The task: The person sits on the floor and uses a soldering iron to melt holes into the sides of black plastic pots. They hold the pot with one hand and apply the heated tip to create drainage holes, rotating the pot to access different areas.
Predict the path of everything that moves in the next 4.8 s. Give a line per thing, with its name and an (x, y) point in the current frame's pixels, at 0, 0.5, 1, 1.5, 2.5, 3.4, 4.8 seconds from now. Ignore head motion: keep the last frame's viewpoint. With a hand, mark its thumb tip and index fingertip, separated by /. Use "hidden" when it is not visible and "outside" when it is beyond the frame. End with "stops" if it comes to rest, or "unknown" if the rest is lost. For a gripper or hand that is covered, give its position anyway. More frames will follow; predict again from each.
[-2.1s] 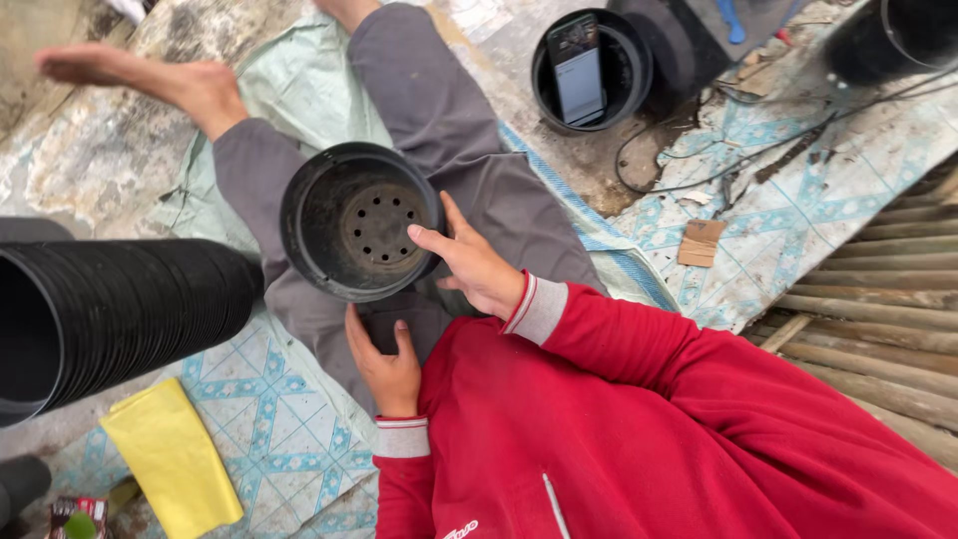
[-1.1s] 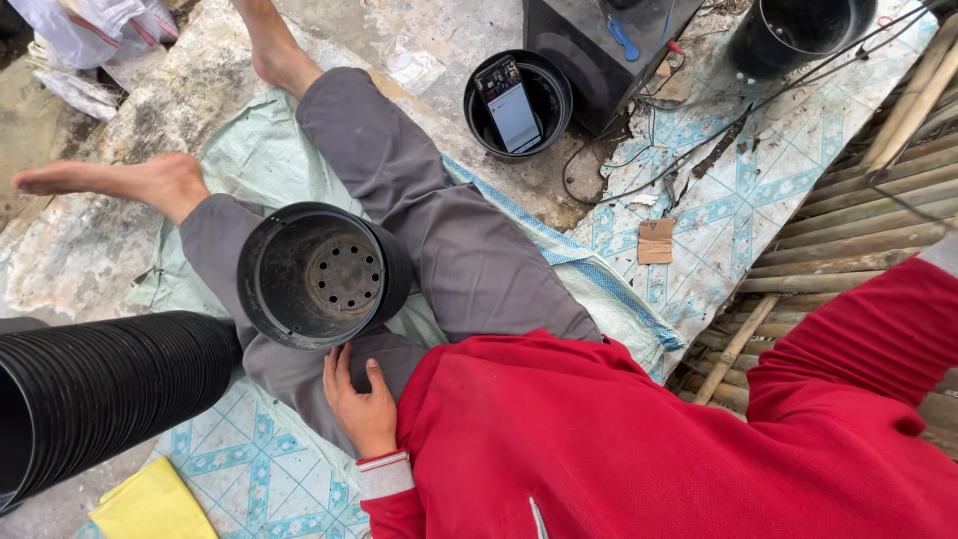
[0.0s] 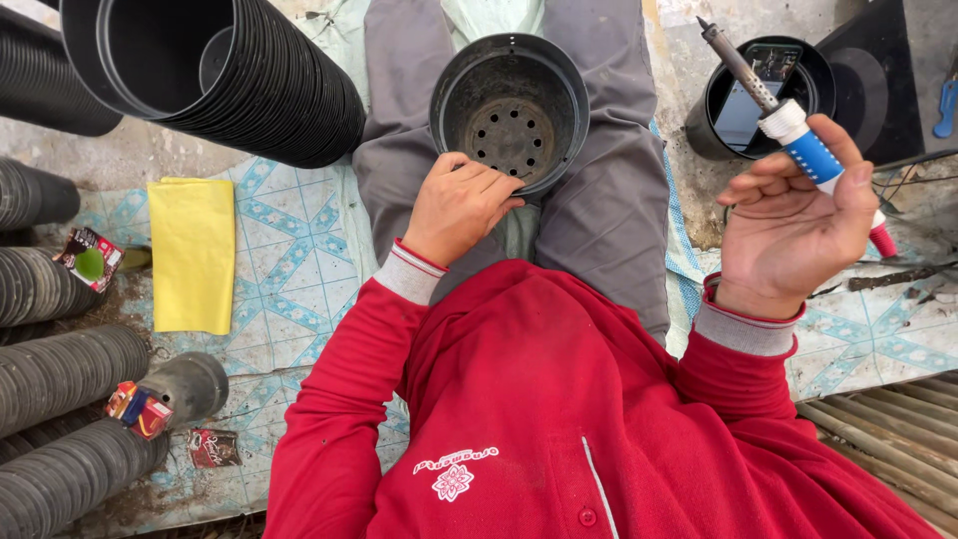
blue and white soldering iron: (802, 144) (746, 139) (779, 146) (775, 147) (919, 183) (788, 177) (694, 247)
gray plastic pot: (509, 115) (502, 116) (476, 49) (477, 35) (479, 34) (535, 190) (524, 174)
black plastic pot: hidden hidden hidden hidden hidden (590, 232) (532, 229)
short stack of black pots: (509, 127) (504, 130) (479, 69) (485, 65) (498, 64) (513, 73) (513, 73)
left hand: (519, 205)/(516, 183) (465, 175)/(453, 142) (436, 95)/(458, 79) (450, 58)/(432, 47) (500, 112)/(492, 104) (539, 272)/(509, 231) (518, 230)/(515, 173)
right hand: (872, 174)/(812, 134) (797, 159)/(760, 120) (833, 165)/(795, 123) (827, 168)/(784, 111) outside/(937, 149) (786, 227)/(816, 161) (669, 227)/(668, 227)

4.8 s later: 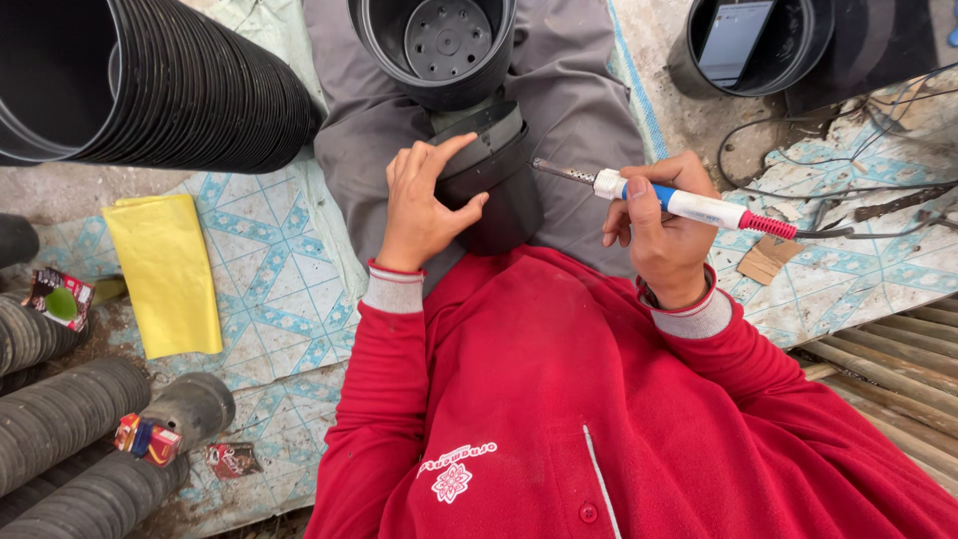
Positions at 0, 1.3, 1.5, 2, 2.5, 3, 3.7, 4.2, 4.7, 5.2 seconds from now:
blue and white soldering iron: (666, 198) (623, 199) (613, 203) (592, 203) (577, 199) (691, 134) (626, 100) (647, 177) (552, 224) (528, 226)
gray plastic pot: (482, 138) (479, 142) (476, 140) (478, 140) (474, 140) (469, 150) (520, 161) (395, 157) (346, 178) (337, 173)
black plastic pot: (497, 198) (493, 202) (491, 203) (492, 204) (489, 202) (500, 212) (520, 247) (435, 221) (394, 245) (392, 243)
left hand: (483, 200)/(470, 138) (480, 201)/(465, 137) (480, 200)/(465, 138) (477, 202)/(464, 143) (475, 203)/(461, 144) (454, 228)/(427, 162) (489, 240)/(467, 164) (377, 166)/(377, 202) (351, 170)/(347, 215) (340, 171)/(340, 216)
right hand: (637, 179)/(636, 179) (590, 178)/(593, 186) (579, 181)/(584, 190) (557, 185)/(565, 189) (542, 184)/(548, 187) (672, 127)/(672, 110) (618, 91)/(609, 79) (633, 164)/(625, 149) (535, 216)/(522, 208) (511, 218)/(502, 213)

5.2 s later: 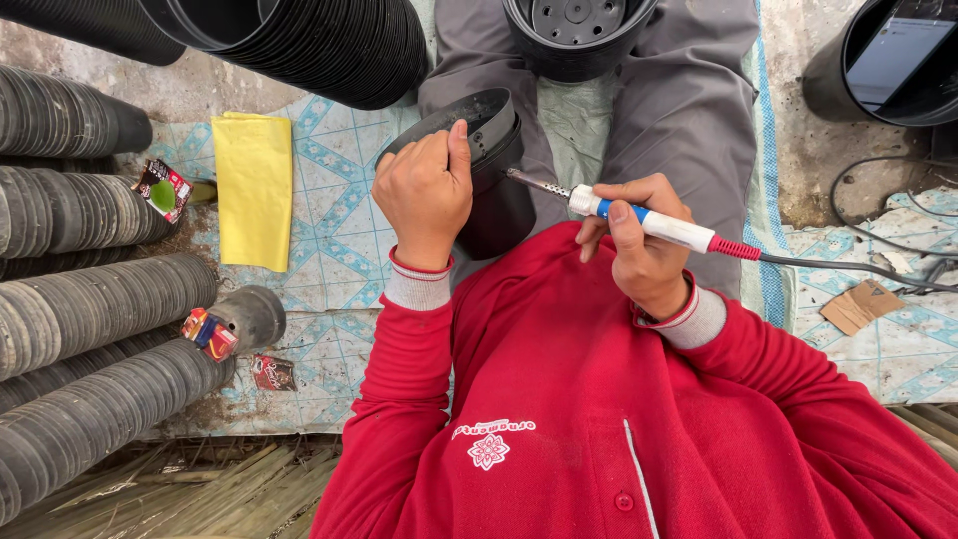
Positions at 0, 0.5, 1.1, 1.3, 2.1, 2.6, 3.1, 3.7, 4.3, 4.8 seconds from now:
blue and white soldering iron: (635, 216) (632, 217) (634, 217) (633, 216) (621, 223) (614, 227) (727, 125) (626, 134) (652, 230) (621, 231)
gray plastic pot: (457, 124) (457, 124) (459, 123) (459, 123) (456, 128) (458, 129) (537, 180) (527, 190) (454, 119) (453, 117)
black plastic pot: (491, 204) (494, 205) (495, 204) (495, 205) (495, 209) (497, 211) (543, 269) (541, 273) (492, 196) (493, 199)
left hand: (461, 123)/(447, 167) (468, 125)/(451, 172) (468, 122)/(450, 169) (469, 123)/(451, 172) (475, 132)/(455, 180) (480, 139)/(460, 183) (425, 165)/(439, 208) (531, 217)/(503, 217) (462, 126)/(451, 158) (472, 126)/(456, 165)
right hand: (620, 204)/(609, 197) (617, 204)/(606, 199) (620, 206)/(609, 200) (619, 205)/(607, 199) (599, 205)/(595, 202) (587, 207)/(585, 204) (723, 121)/(696, 105) (631, 118)/(608, 116) (633, 213)/(625, 203) (605, 215)/(601, 209)

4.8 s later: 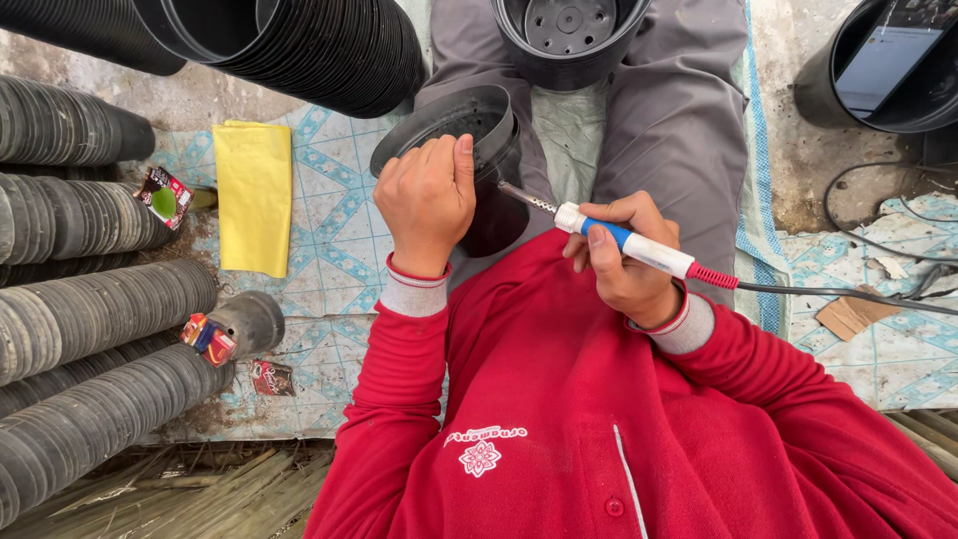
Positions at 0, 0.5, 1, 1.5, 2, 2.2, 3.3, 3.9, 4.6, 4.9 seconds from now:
blue and white soldering iron: (614, 237) (607, 243) (595, 243) (591, 246) (853, 191) (849, 173) (917, 141) (921, 121) (903, 134) (860, 145)
gray plastic pot: (448, 126) (446, 125) (445, 126) (447, 123) (138, 69) (206, 48) outside outside outside (436, 108)
black plastic pot: (488, 205) (489, 205) (489, 204) (488, 202) (239, 163) outside hidden hidden hidden hidden
black plastic pot: hidden hidden hidden hidden hidden hidden hidden hidden outside (485, 182)
left hand: (466, 134)/(451, 172) (470, 134)/(453, 174) (473, 136)/(454, 174) (458, 137)/(447, 165) (87, 226)/(80, 172) outside (569, 33)/(566, 9) (583, 17)/outside outside (493, 154)/(463, 119)
right hand: (597, 221)/(594, 215) (584, 225)/(587, 219) (568, 224)/(576, 219) (576, 234)/(578, 224) (879, 183)/(838, 169) (882, 161)/(838, 152) (933, 118)/(901, 119) (933, 95)/(908, 88) (915, 112)/(891, 99) (871, 127)/(842, 123)

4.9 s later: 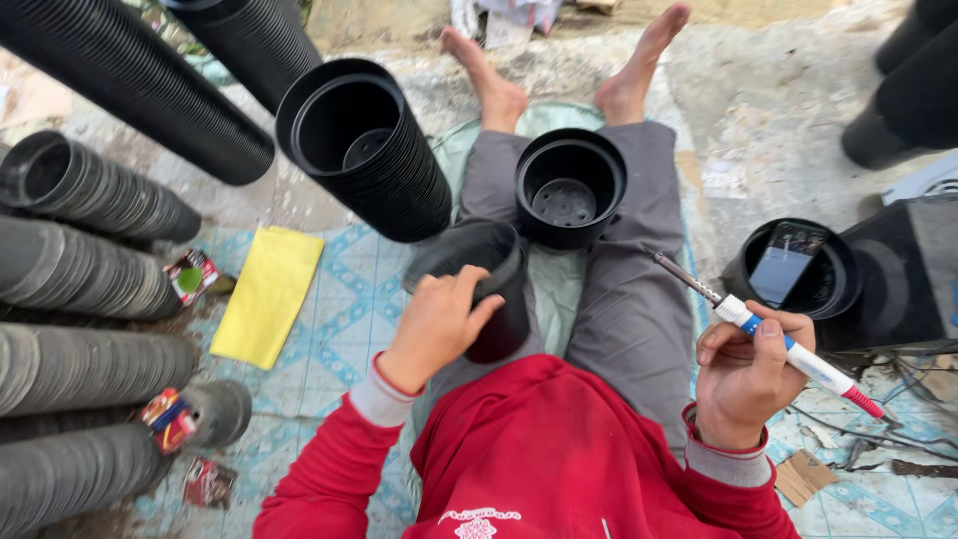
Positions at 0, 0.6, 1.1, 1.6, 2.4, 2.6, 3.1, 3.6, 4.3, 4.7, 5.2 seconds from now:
blue and white soldering iron: (769, 334) (638, 373) (608, 370) (604, 378) (591, 384) (587, 381) (685, 314) (645, 307) (604, 368) (593, 368) (592, 370)
gray plastic pot: (467, 258) (480, 265) (486, 264) (487, 267) (487, 268) (489, 269) (551, 326) (555, 322) (466, 271) stops
black plastic pot: (494, 317) (500, 319) (506, 324) (507, 326) (506, 330) (507, 332) (547, 406) (546, 394) (481, 334) stops
left hand: (503, 298)/(485, 269) (491, 293)/(491, 268) (495, 285)/(500, 266) (496, 290)/(501, 272) (501, 299)/(505, 282) (503, 301)/(505, 284) (455, 320)/(481, 319) (544, 375)/(535, 308) (489, 323)/(470, 273) (495, 329)/(479, 276) (495, 329)/(481, 277)
right hand: (774, 322)/(755, 317) (623, 359)/(619, 349) (593, 356)/(590, 347) (583, 362)/(586, 353) (570, 367)/(576, 360) (565, 365)/(574, 358) (688, 317)/(669, 304) (647, 297)/(635, 288) (588, 355)/(586, 346) (574, 356)/(572, 347) (574, 356)/(573, 348)

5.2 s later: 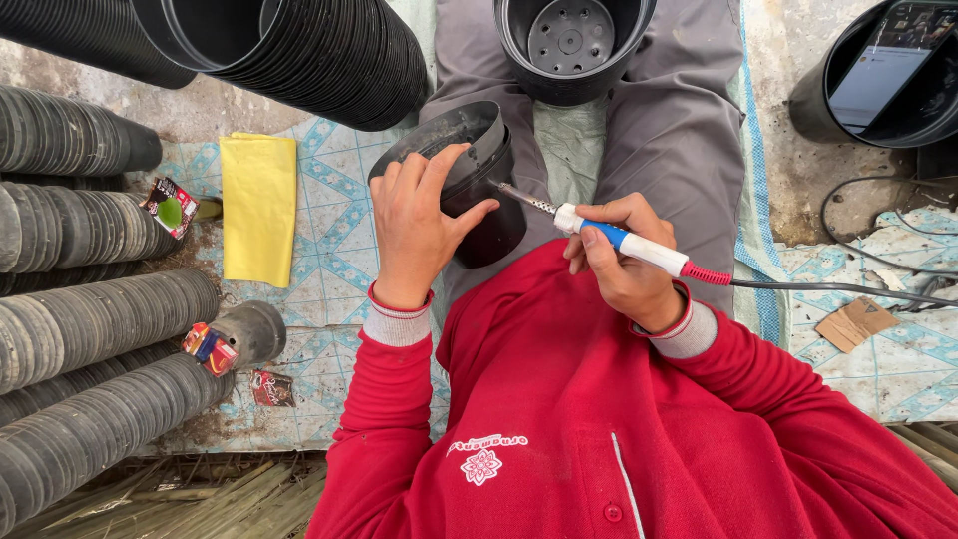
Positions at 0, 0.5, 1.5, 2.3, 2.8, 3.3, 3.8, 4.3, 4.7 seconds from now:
blue and white soldering iron: (611, 237) (611, 234) (598, 230) (655, 146) (652, 124) (643, 247) (620, 270) (600, 262) (599, 259)
gray plastic pot: (446, 142) (445, 143) (443, 148) (559, 229) (534, 190) (455, 155) (434, 144) stops
black plastic pot: (481, 217) (481, 218) (478, 223) (564, 337) (547, 275) (490, 222) (472, 221) stops
left hand: (494, 205)/(463, 146) (495, 206)/(463, 150) (491, 212)/(462, 161) (462, 311)/(464, 205) (531, 281)/(515, 195) (484, 220)/(456, 161) (471, 217)/(448, 158) stops
right hand: (588, 224)/(587, 215) (587, 223)/(586, 214) (563, 219)/(563, 211) (692, 132)/(654, 117) (646, 110)/(635, 100) (621, 229)/(618, 215) (597, 255)/(595, 242) (577, 246)/(575, 234) (576, 244)/(575, 232)

